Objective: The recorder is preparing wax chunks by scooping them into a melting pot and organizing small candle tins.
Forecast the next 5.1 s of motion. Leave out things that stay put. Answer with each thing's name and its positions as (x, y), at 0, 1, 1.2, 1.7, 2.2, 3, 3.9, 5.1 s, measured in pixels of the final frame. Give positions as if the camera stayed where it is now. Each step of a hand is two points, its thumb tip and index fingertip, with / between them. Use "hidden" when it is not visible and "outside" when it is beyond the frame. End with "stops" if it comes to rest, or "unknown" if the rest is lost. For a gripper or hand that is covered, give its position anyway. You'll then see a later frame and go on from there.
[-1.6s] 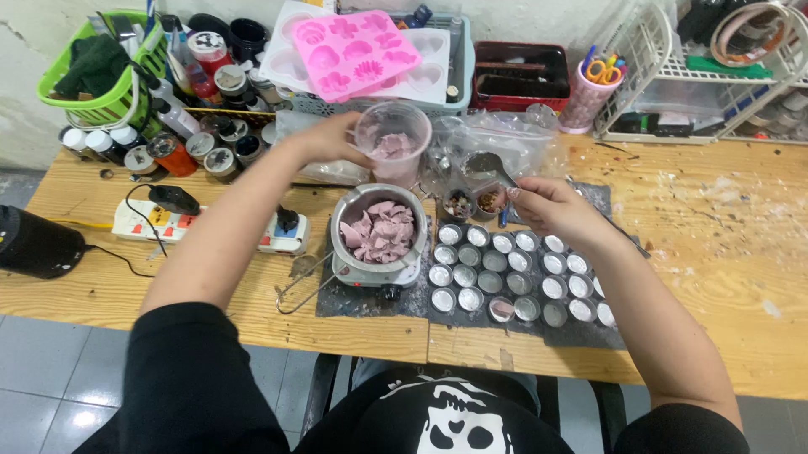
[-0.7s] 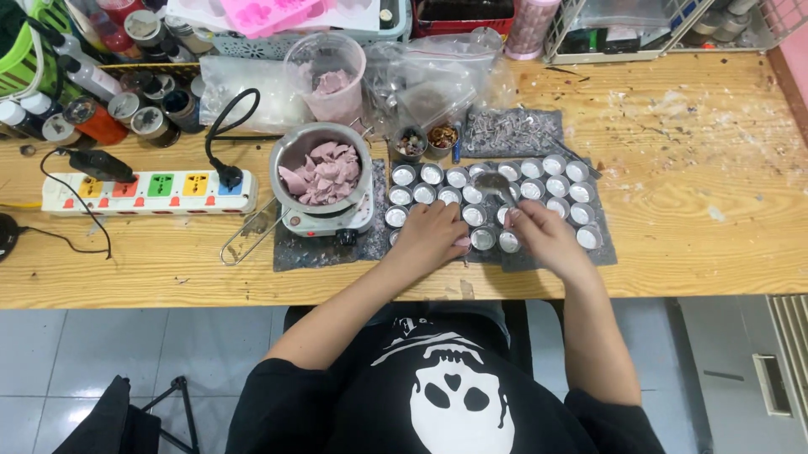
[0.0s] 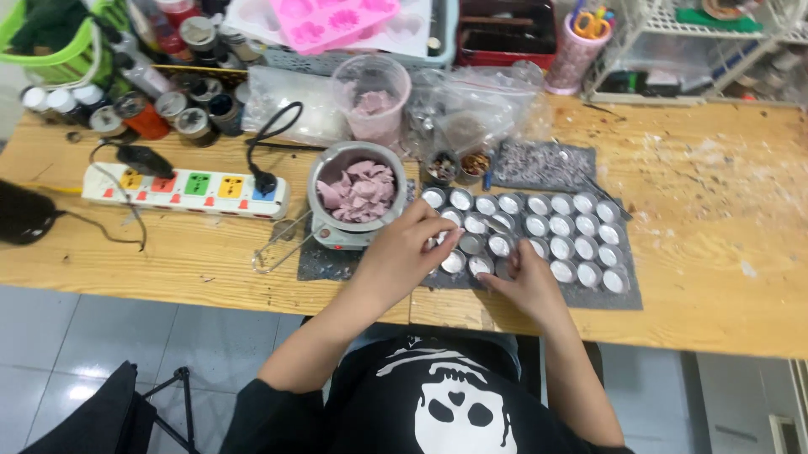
metal spoon: (501, 230) (531, 230) (529, 232) (541, 223) (492, 217) (536, 168) (476, 110) (525, 225)
left hand: (457, 243)/(452, 231) (482, 291)/(486, 281) (491, 303)/(492, 294) (465, 250)/(476, 243) (431, 230)/(438, 201) (464, 204)/(465, 189) (382, 205)/(383, 154) (496, 282)/(482, 229)
right hand: (482, 279)/(514, 267) (511, 272)/(541, 268) (507, 274)/(537, 270) (512, 263)/(541, 259) (488, 256)/(508, 245) (482, 197)/(516, 196) (456, 165)/(488, 166) (509, 261)/(533, 257)

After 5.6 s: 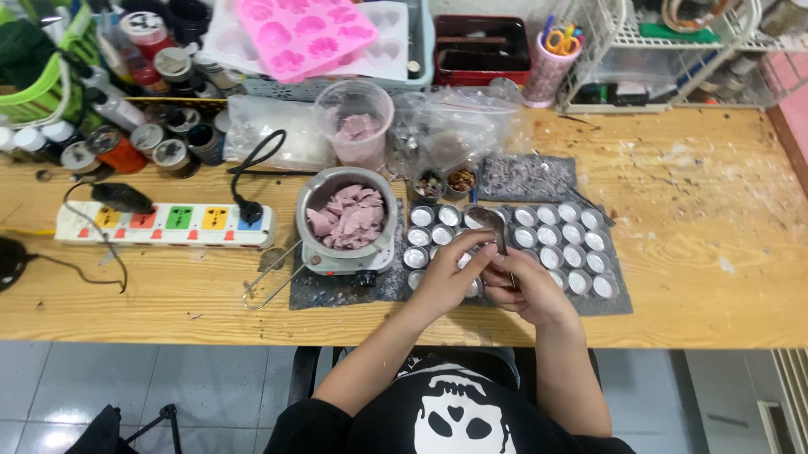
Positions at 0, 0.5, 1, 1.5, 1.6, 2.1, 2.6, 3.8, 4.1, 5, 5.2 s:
metal spoon: (495, 230) (427, 206) (366, 210) (344, 219) (345, 218) (329, 204) (327, 218) (351, 235) (344, 204) (343, 211) (351, 207)
left hand: (495, 255)/(493, 238) (426, 221)/(440, 211) (304, 273)/(272, 234) (292, 264)/(279, 240) (293, 263)/(280, 241) (292, 263)/(282, 241) (292, 265)/(286, 239) (296, 264)/(285, 242) (300, 265)/(288, 242) stops
right hand: (499, 257)/(500, 272) (474, 230)/(466, 221) (416, 204)/(404, 199) (375, 247)/(364, 232) (376, 242)/(365, 228) (351, 241)/(346, 222) (372, 256)/(349, 240) (370, 252)/(364, 237) (366, 212)/(365, 200) (360, 229)/(363, 219) (364, 229)/(363, 214)

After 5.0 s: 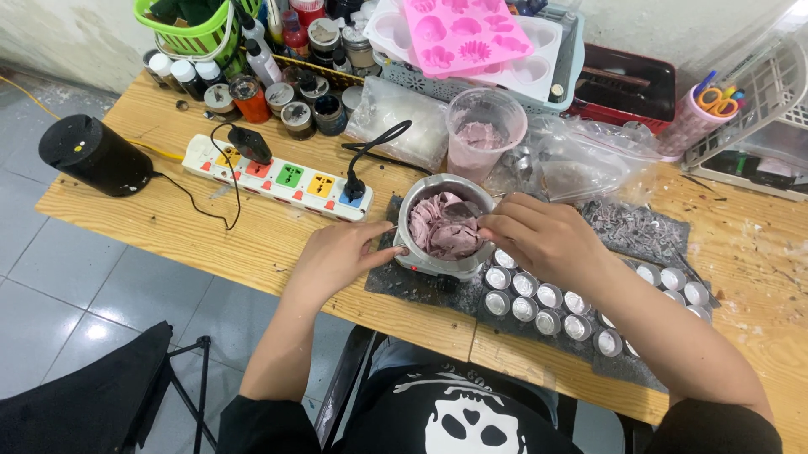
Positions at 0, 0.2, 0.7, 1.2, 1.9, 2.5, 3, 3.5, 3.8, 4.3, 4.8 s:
metal spoon: (470, 214) (471, 212) (488, 206) (467, 237) (478, 222) (475, 208) (482, 225) (470, 222) stops
right hand: (480, 237)/(487, 229) (478, 237)/(482, 223) (505, 203)/(511, 210) (471, 248)/(478, 238) (485, 236)/(491, 225) (492, 214)/(498, 209) (487, 242)/(497, 230) (486, 246)/(493, 236) (480, 246)/(488, 236) (474, 248)/(478, 235) (479, 260)/(483, 243)

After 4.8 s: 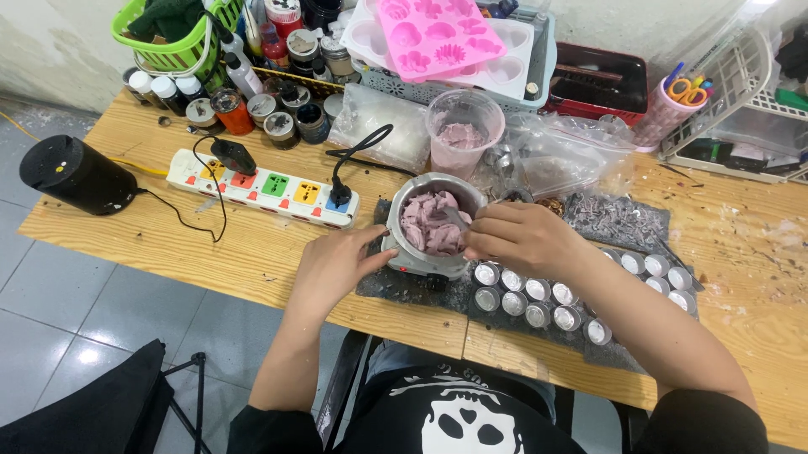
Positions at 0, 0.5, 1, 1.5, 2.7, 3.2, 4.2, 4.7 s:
metal spoon: (456, 218) (462, 213) (472, 208) (445, 212) (473, 211) stops
left hand: (395, 256)/(382, 230) (398, 257)/(380, 235) (401, 259)/(382, 239) (401, 260)/(382, 240) (403, 269)/(377, 228) (546, 343)/(557, 326) (550, 317)/(541, 271) (571, 326)/(553, 276)
right hand: (467, 260)/(470, 243) (471, 233)/(473, 218) (491, 189)/(485, 199) (454, 246)/(457, 235) (499, 239)/(498, 199) (584, 331)/(595, 315) (560, 347)/(569, 311) (596, 352)/(614, 321)

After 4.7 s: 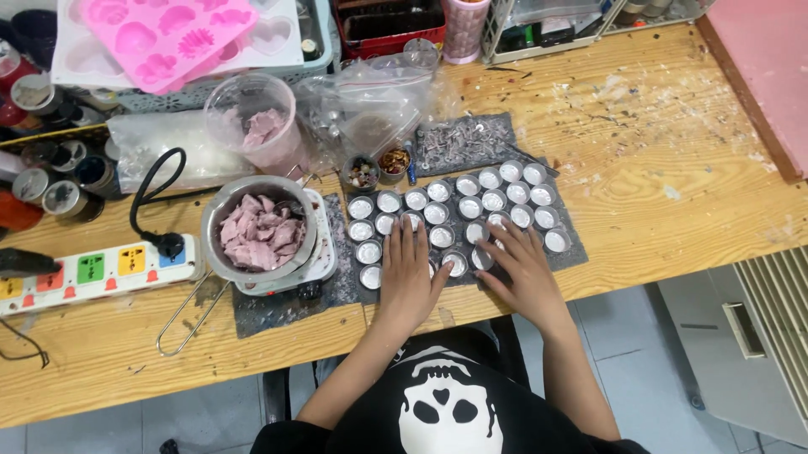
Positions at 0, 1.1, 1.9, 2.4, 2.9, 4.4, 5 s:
left hand: (450, 264)/(416, 225) (482, 248)/(463, 223) (489, 276)/(481, 231) (501, 274)/(500, 226) (494, 274)/(491, 222) (486, 282)/(495, 253) (489, 286)/(491, 252)
right hand: (477, 277)/(480, 242) (480, 221)/(477, 214) (505, 262)/(506, 249) (508, 263)/(507, 252) (509, 256)/(510, 251) (505, 252)/(508, 247) (517, 252)/(517, 247)

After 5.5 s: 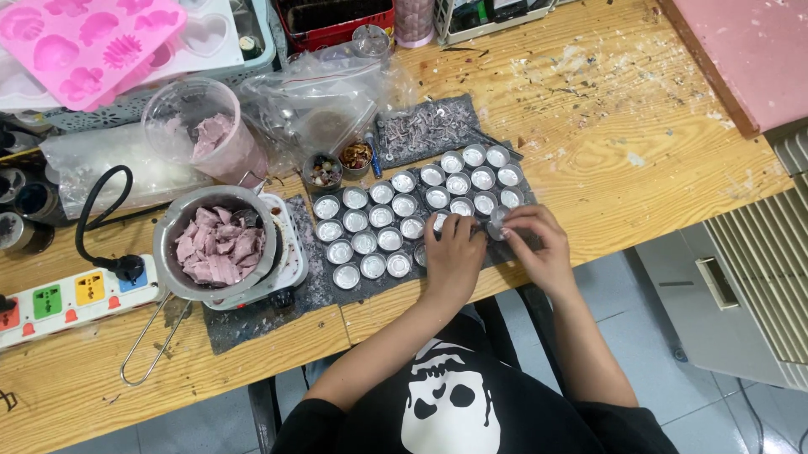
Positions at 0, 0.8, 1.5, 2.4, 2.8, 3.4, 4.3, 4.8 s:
left hand: (482, 246)/(478, 237) (279, 249)/(270, 243) (441, 269)/(445, 249) (484, 274)/(488, 249) (501, 279)/(495, 232) (509, 265)/(501, 233) (513, 265)/(503, 224) (517, 264)/(504, 221)
right hand: (505, 235)/(506, 227) (477, 256)/(478, 249) (489, 251)/(495, 233) (536, 228)/(538, 223) (505, 255)/(504, 239) (531, 233)/(536, 230) (518, 209)/(515, 195) (522, 223)/(515, 210)

